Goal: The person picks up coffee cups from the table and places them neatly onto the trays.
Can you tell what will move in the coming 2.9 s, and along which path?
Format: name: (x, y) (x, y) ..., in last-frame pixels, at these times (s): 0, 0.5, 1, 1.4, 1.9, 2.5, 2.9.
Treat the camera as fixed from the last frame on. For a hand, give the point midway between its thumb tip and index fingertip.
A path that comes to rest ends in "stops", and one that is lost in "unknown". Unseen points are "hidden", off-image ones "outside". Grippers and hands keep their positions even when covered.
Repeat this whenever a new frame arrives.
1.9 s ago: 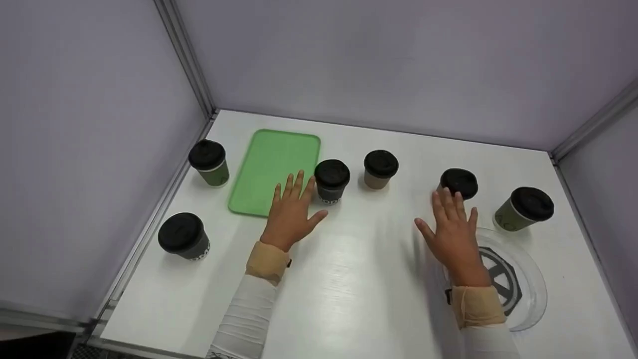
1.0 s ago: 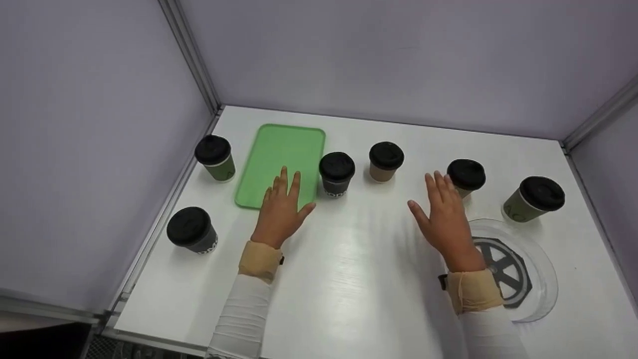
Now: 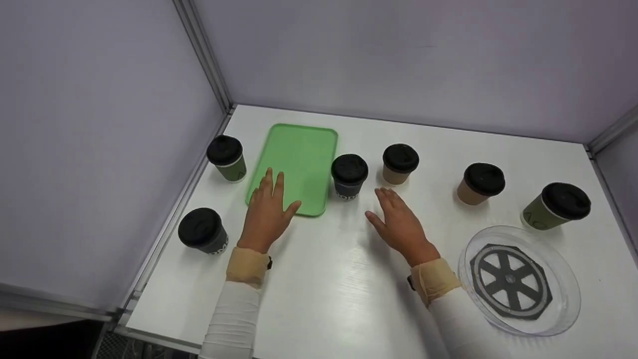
left hand: (292, 186) (286, 183) (270, 182) (252, 178) (227, 190) (219, 206) (217, 210)
right hand: (372, 200) (349, 202) (331, 202) (325, 202) stops

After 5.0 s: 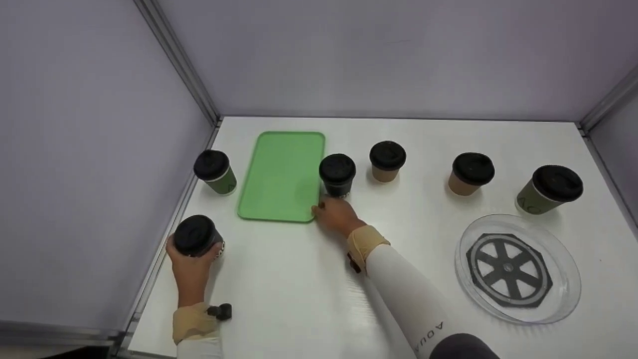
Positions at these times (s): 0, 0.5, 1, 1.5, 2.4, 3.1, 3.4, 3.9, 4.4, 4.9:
black coffee cup with black lid: (199, 237) (201, 224) (212, 203) (223, 191) (243, 172) (254, 154) (258, 150) (263, 148) (270, 147) (279, 143)
left hand: (200, 236) (207, 223) (219, 202) (230, 191) (247, 171) (256, 154) (260, 150) (265, 148) (272, 147) (280, 141)

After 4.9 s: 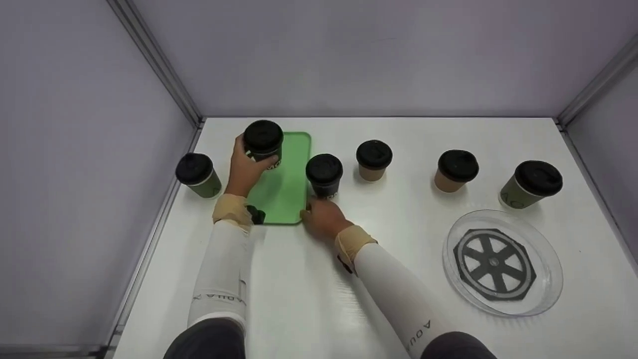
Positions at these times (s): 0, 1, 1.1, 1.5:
black coffee cup with black lid: (264, 145) (275, 137) (277, 137) (282, 138)
left hand: (266, 143) (277, 136) (278, 137) (283, 137)

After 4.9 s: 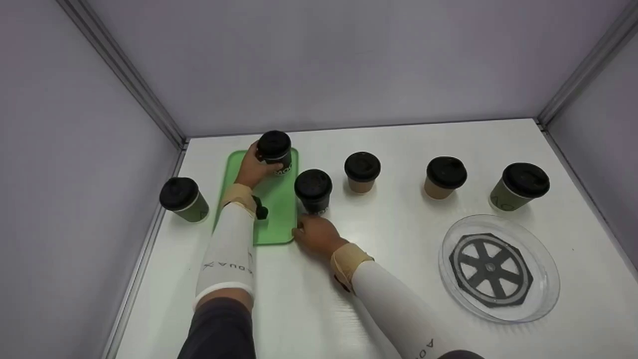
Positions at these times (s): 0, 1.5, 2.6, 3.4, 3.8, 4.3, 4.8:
left hand: (275, 151) (260, 155) (223, 161) (184, 182) (176, 194) (166, 203) (165, 206)

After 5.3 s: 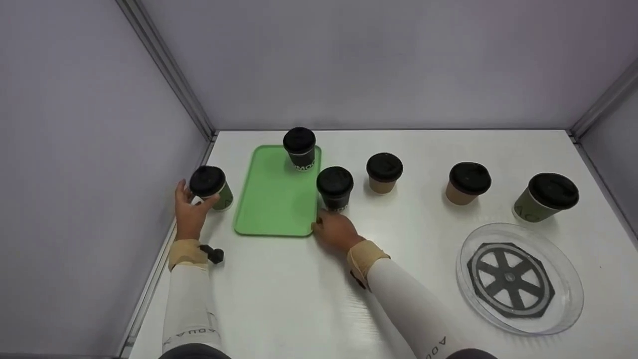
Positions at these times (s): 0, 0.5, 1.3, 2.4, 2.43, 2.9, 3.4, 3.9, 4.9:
green coffee cup with black lid: (211, 187) (213, 185) (206, 184) (211, 162) (211, 161) (226, 149) (236, 145) (244, 143) (258, 145)
left hand: (203, 185) (213, 182) (207, 182) (214, 161) (215, 160) (228, 150) (239, 145) (246, 141) (258, 143)

